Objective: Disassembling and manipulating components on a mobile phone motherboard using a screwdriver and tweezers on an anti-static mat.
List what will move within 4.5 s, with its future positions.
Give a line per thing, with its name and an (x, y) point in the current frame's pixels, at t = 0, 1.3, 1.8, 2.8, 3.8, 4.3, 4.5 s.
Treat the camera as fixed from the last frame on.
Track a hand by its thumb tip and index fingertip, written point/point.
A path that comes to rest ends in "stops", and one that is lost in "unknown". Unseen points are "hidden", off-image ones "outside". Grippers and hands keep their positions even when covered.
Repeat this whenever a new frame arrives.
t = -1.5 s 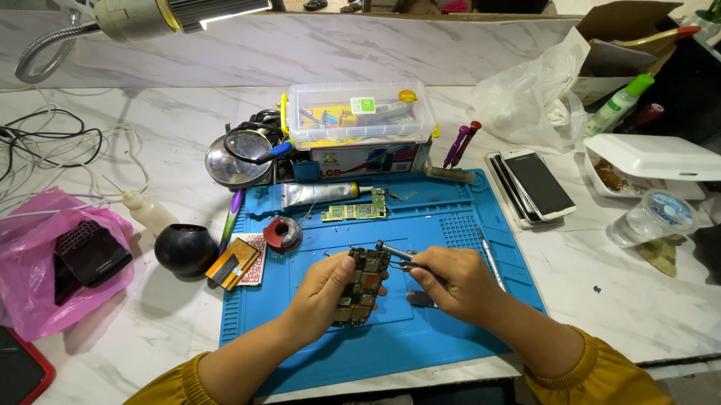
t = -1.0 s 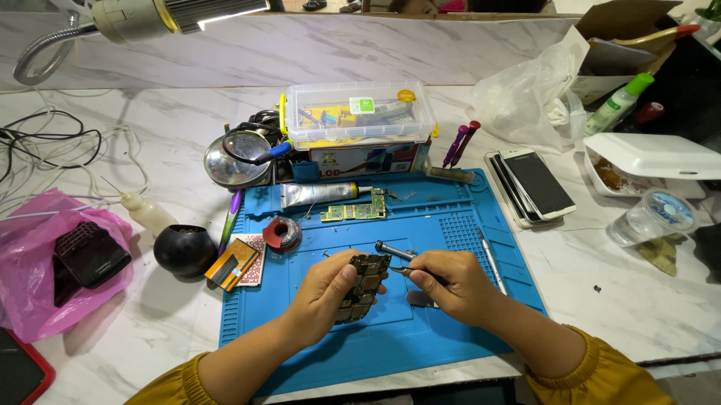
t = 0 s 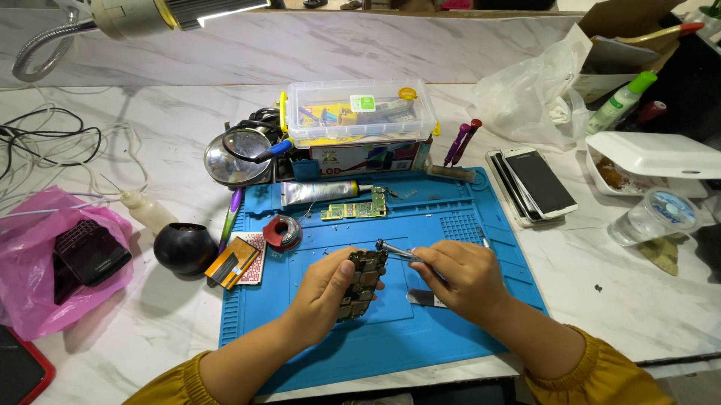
phone motherboard with metal shields: (360, 285) (364, 283) (370, 278) (370, 296) stops
metal tweezers: (421, 263) (413, 270) (413, 272) (418, 262) (404, 298) stops
left hand: (352, 261)/(380, 267) (361, 269)/(380, 280) (382, 288)/(391, 272) (375, 286)/(380, 254) (378, 287)/(381, 284) (378, 291)/(379, 290) (378, 289)/(380, 291)
right hand: (414, 266)/(414, 255) (406, 271)/(410, 285) (409, 271)/(421, 294) (415, 257)/(408, 274) (404, 296)/(412, 317) stops

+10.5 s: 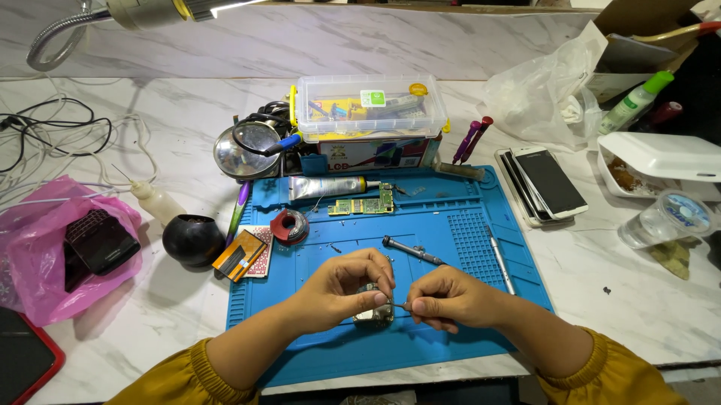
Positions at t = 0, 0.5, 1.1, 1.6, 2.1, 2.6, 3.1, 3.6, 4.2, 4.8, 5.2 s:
metal tweezers: (411, 307) (411, 309) (411, 311) (409, 294) (412, 286) (412, 277) (411, 272) (413, 271) stops
left hand: (388, 299)/(387, 298) (388, 299)/(388, 300) (389, 300)/(388, 301) (386, 281)/(386, 280) (382, 272)/(381, 269) (386, 274)/(382, 269) (384, 274)/(382, 270) (386, 277)/(383, 273) stops
right hand: (412, 307)/(419, 326) (412, 308)/(419, 325) (413, 309)/(420, 326) (411, 294)/(417, 315) (413, 291)/(408, 292) (413, 285)/(410, 282) (413, 278)/(416, 273) (414, 283)/(422, 269) (412, 286)/(424, 273) (411, 288)/(423, 274) (415, 284)/(416, 277)

